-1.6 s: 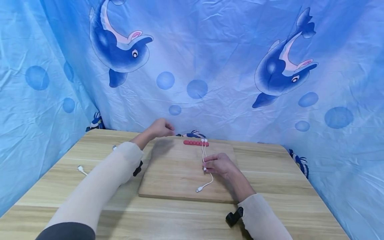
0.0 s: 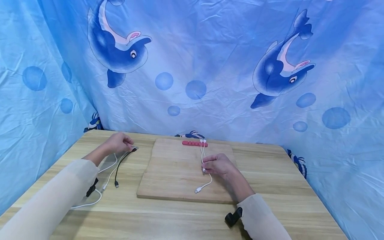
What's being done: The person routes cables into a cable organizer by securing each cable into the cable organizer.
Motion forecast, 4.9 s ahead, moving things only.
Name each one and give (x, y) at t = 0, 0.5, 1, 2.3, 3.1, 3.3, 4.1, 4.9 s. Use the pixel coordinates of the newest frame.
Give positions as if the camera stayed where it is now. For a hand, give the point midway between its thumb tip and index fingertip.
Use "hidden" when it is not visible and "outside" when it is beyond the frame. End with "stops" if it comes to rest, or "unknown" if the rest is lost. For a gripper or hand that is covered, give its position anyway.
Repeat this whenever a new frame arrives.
short white USB cable: (115, 169) (116, 167) (115, 167) (124, 155) (146, 138) (153, 137) (172, 138) (177, 144)
left hand: (127, 147) (126, 150) (125, 148) (131, 133) (151, 118) (158, 118) (176, 118) (177, 120)
right hand: (198, 165) (199, 165) (199, 165) (199, 164) (185, 154) (178, 153) (164, 150) (171, 159)

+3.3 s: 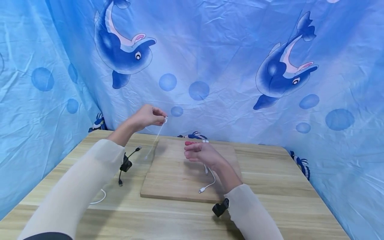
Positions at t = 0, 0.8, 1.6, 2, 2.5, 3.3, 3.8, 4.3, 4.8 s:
short white USB cable: (157, 137) (176, 138) (181, 144) (188, 148) (193, 150) (200, 154) stops
left hand: (162, 118) (180, 119) (180, 120) (185, 126) (189, 130) (196, 137) (197, 139) stops
right hand: (181, 153) (168, 150) (174, 159) (182, 164) (190, 165) (198, 169) stops

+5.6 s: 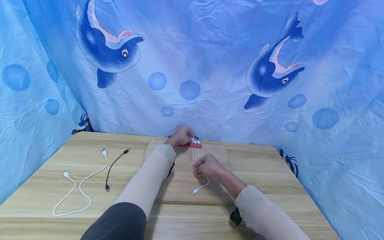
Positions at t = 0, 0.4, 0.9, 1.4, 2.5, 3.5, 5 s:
left hand: (189, 140) (188, 140) (179, 136) (167, 135) (133, 144) (120, 152) (123, 153)

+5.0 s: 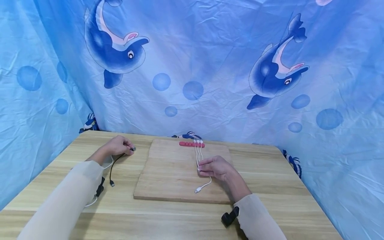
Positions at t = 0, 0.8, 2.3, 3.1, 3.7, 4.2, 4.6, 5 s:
short black USB cable: (113, 163) (122, 159) (141, 144) (165, 142) (177, 140) (182, 142) (186, 146) (188, 151)
left hand: (128, 151) (132, 141) (151, 126) (173, 122) (181, 121) (180, 122) (181, 127) (181, 132)
right hand: (195, 168) (195, 168) (192, 163) (175, 158) (172, 162) (178, 163) (185, 164) (187, 167)

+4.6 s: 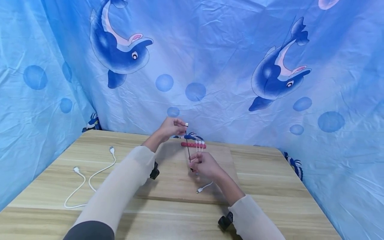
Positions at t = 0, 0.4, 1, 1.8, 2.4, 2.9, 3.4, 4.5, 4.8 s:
short black USB cable: (188, 147) (190, 151) (192, 153) stops
left hand: (183, 128) (183, 133) (189, 136) (191, 141) (191, 142) (189, 141) (188, 142) (175, 138) (166, 138)
right hand: (187, 164) (189, 168) (191, 170) (193, 169) (193, 167) (190, 169) (191, 170) (191, 168) (192, 167)

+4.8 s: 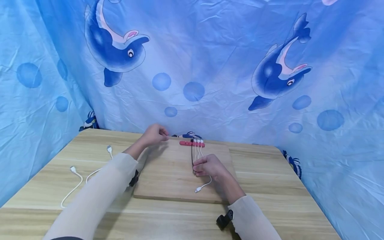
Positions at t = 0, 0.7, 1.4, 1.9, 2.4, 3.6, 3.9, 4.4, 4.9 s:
long white USB cable: (86, 181) (86, 181) (86, 181) (94, 197) (95, 198) (112, 200) (121, 197) (127, 195) (127, 201)
left hand: (164, 138) (130, 139) (106, 145) (102, 148) (108, 149) (126, 135) (131, 132) (137, 126) (139, 121)
right hand: (190, 168) (190, 168) (190, 169) (190, 169) (190, 169) (189, 169) (189, 169) (190, 168) (183, 162)

